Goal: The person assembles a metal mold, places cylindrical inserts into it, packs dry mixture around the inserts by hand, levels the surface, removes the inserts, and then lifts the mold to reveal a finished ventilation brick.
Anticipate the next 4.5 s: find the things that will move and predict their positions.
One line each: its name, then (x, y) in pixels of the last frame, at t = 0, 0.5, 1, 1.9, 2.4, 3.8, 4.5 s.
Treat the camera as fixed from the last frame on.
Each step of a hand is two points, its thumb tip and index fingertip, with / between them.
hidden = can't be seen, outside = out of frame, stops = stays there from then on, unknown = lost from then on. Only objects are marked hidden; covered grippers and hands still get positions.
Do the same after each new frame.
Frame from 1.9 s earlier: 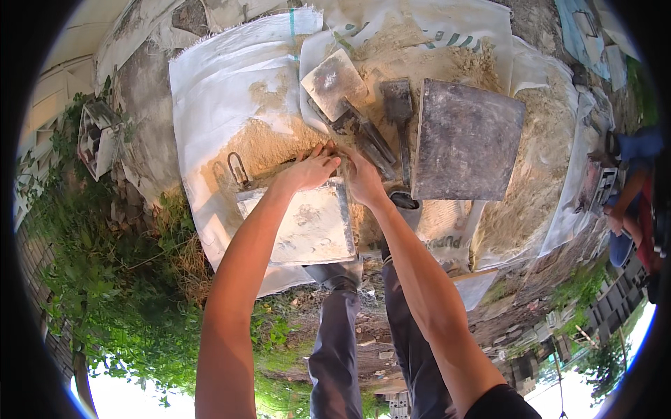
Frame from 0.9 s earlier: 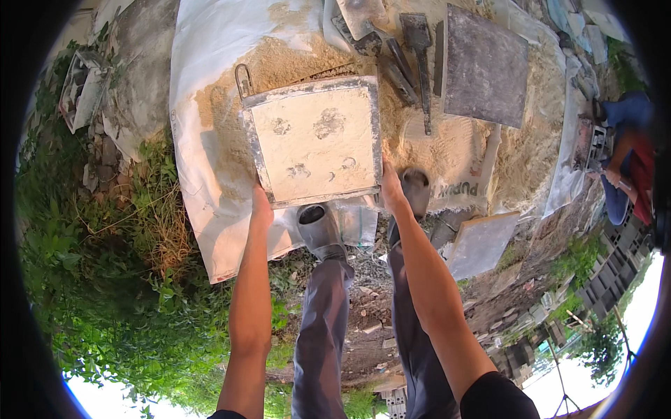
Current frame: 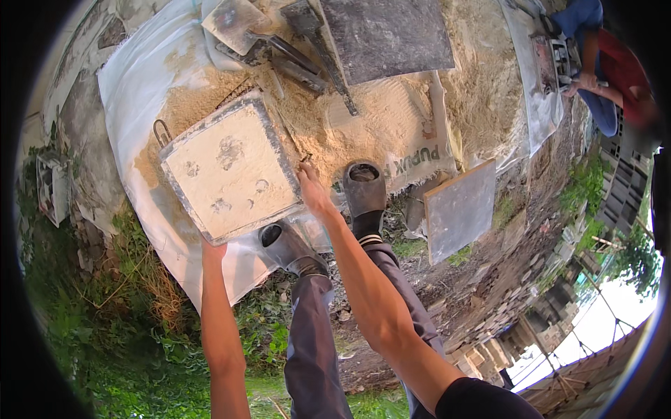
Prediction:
square metal brick mold: (231, 168) (228, 177) (232, 176) (278, 184) (375, 169) (403, 139) (419, 126)
right hand: (292, 173)/(298, 167) (286, 171)/(292, 181) (288, 165)/(280, 169) (344, 172)/(328, 178) (430, 175)/(413, 176) (459, 180)/(445, 160) (470, 153)/(486, 118)

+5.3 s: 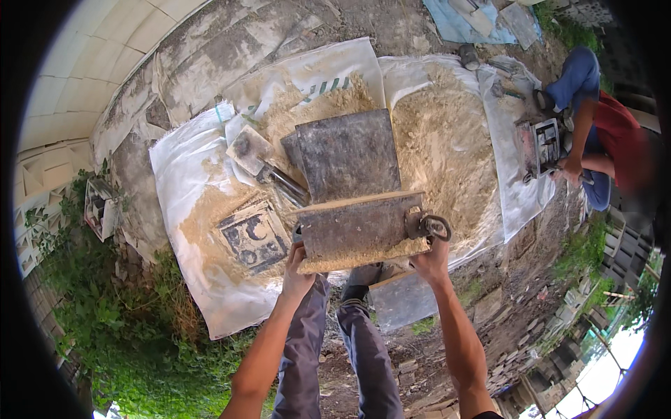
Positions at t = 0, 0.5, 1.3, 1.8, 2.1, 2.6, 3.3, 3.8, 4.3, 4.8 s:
square metal brick mold: (362, 230) (349, 165) (351, 157) (342, 170) (338, 168) (336, 157) (340, 162) (353, 164) (348, 159) (348, 159)
left hand: (320, 262)/(313, 246) (311, 153)/(301, 162) (307, 157)/(303, 159) (340, 114)/(337, 118) (342, 123)/(338, 126) (291, 177)/(283, 183) (312, 179)/(301, 188) (315, 184)/(305, 191) (364, 229)/(363, 226) (353, 204)/(330, 187)
right hand: (405, 243)/(416, 219) (385, 142)/(395, 129) (383, 136)/(394, 136) (387, 148)/(382, 149) (377, 151)/(375, 155) (376, 167)/(392, 163) (382, 175)/(398, 165) (388, 176)/(401, 170) (389, 213)/(387, 203) (372, 190)/(369, 184)

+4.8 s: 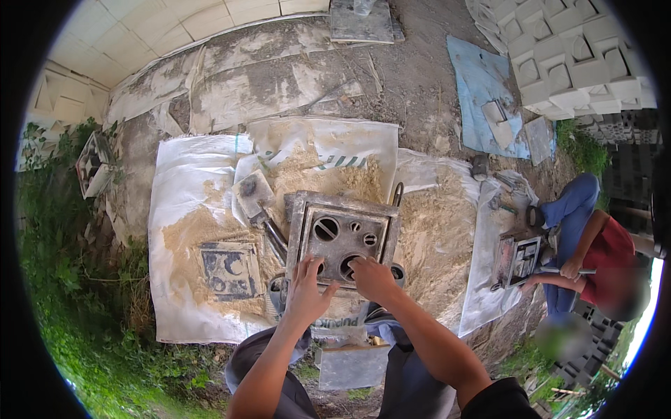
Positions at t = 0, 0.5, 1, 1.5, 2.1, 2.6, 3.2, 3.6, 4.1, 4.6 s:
flat metal paddle with long handle: hidden (294, 221) (294, 221) (294, 221) (294, 221) (294, 221) (294, 221) (292, 229) (263, 288) (224, 312)
left hand: (336, 284)/(320, 262) (352, 290)/(310, 238) unknown
right hand: (355, 274)/(354, 267) (354, 267)/(361, 263) (355, 272)/(364, 264) (355, 271)/(363, 263) (316, 299)/(318, 293) (292, 277)/(294, 280) (307, 283)/(311, 280) (302, 261)/(302, 258) (261, 304)/(265, 310) (277, 322)/(289, 318)

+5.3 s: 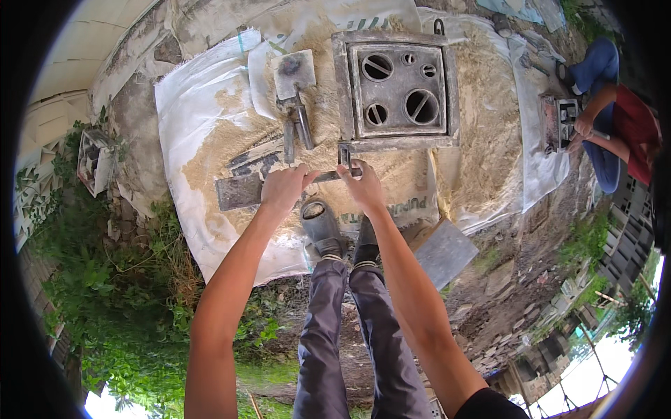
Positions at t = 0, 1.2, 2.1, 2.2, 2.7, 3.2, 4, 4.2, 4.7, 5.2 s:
flat metal paddle with long handle: (285, 184) (275, 193) (270, 207) (277, 201) (279, 189) stops
left hand: (319, 174)/(301, 178) (279, 176)/(271, 199) (267, 186)/(265, 209) (275, 182)/(273, 206) (287, 165)/(286, 161) (352, 151)/(343, 137) (358, 152)/(343, 142) (349, 154)/(345, 148) (326, 169)/(321, 160) (287, 190)/(287, 180)
right hand: (344, 167)/(360, 159) (353, 157)/(342, 157) (341, 156)/(351, 161) (345, 153)/(345, 156) (345, 156)/(355, 152) (345, 160)/(346, 154) (351, 160)/(343, 160) (346, 165)/(351, 164) (352, 190)/(359, 180) (319, 213)/(321, 212)

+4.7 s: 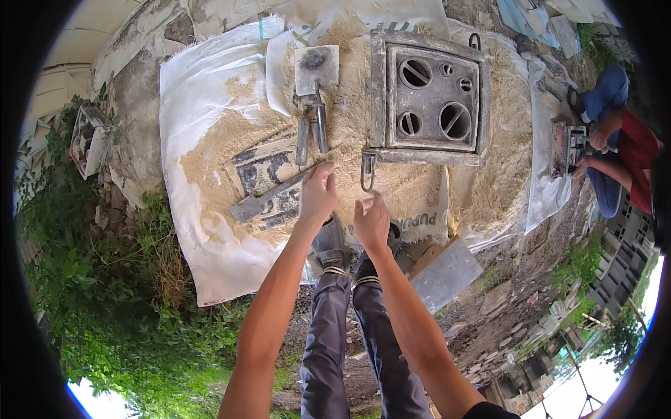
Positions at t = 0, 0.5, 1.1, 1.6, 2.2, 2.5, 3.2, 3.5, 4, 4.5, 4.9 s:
flat metal paddle with long handle: (277, 193) (278, 196) (287, 233) (470, 169) (546, 105) (544, 78) (526, 15) (472, 14) (476, 33) (554, 83) (535, 70)
left hand: (336, 176)/(332, 165) (287, 194)/(288, 183) (304, 242)/(294, 232) (469, 189)/(454, 200) (471, 56)/(450, 40) (470, 57)/(442, 48) (453, 64)/(435, 57) (458, 66)/(449, 65) (446, 62)/(441, 58) (463, 55)/(448, 47) (467, 59)/(453, 64)
right hand: (362, 200)/(370, 191) (322, 221)/(323, 221) (308, 270)/(313, 237) (474, 203)/(472, 201) (528, 103)/(525, 106) (528, 80)/(525, 83) (498, 30)/(495, 29) (476, 49)/(476, 42) (460, 55)/(460, 53) (542, 81)/(539, 80) (522, 73)/(515, 67)

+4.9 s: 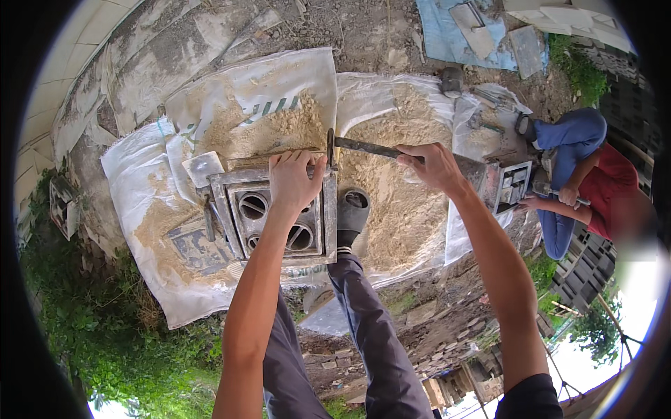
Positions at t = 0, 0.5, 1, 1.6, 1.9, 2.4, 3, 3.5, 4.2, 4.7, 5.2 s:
flat metal paddle with long handle: (417, 158) (404, 157) (400, 157) (352, 135) (354, 134) (373, 143) (364, 141) stops
left hand: (323, 160)/(311, 165) (325, 155)/(314, 154) (336, 154)/(325, 143) (322, 144)/(314, 141) (320, 142)/(314, 139) (312, 141)/(308, 139) (236, 161)/(221, 159) (236, 167)/(229, 172) (236, 166)/(229, 171) (231, 166)/(222, 170) (229, 166)/(218, 165)
right hand: (400, 159)/(397, 148) (397, 160)/(393, 148) (390, 156)/(389, 146) (346, 140)/(352, 130) (355, 135)/(354, 132) (376, 144)/(374, 137) (360, 135)/(354, 144) (318, 136)/(329, 150) (320, 129)/(321, 134) (323, 137)/(328, 138) (337, 136)/(340, 127)

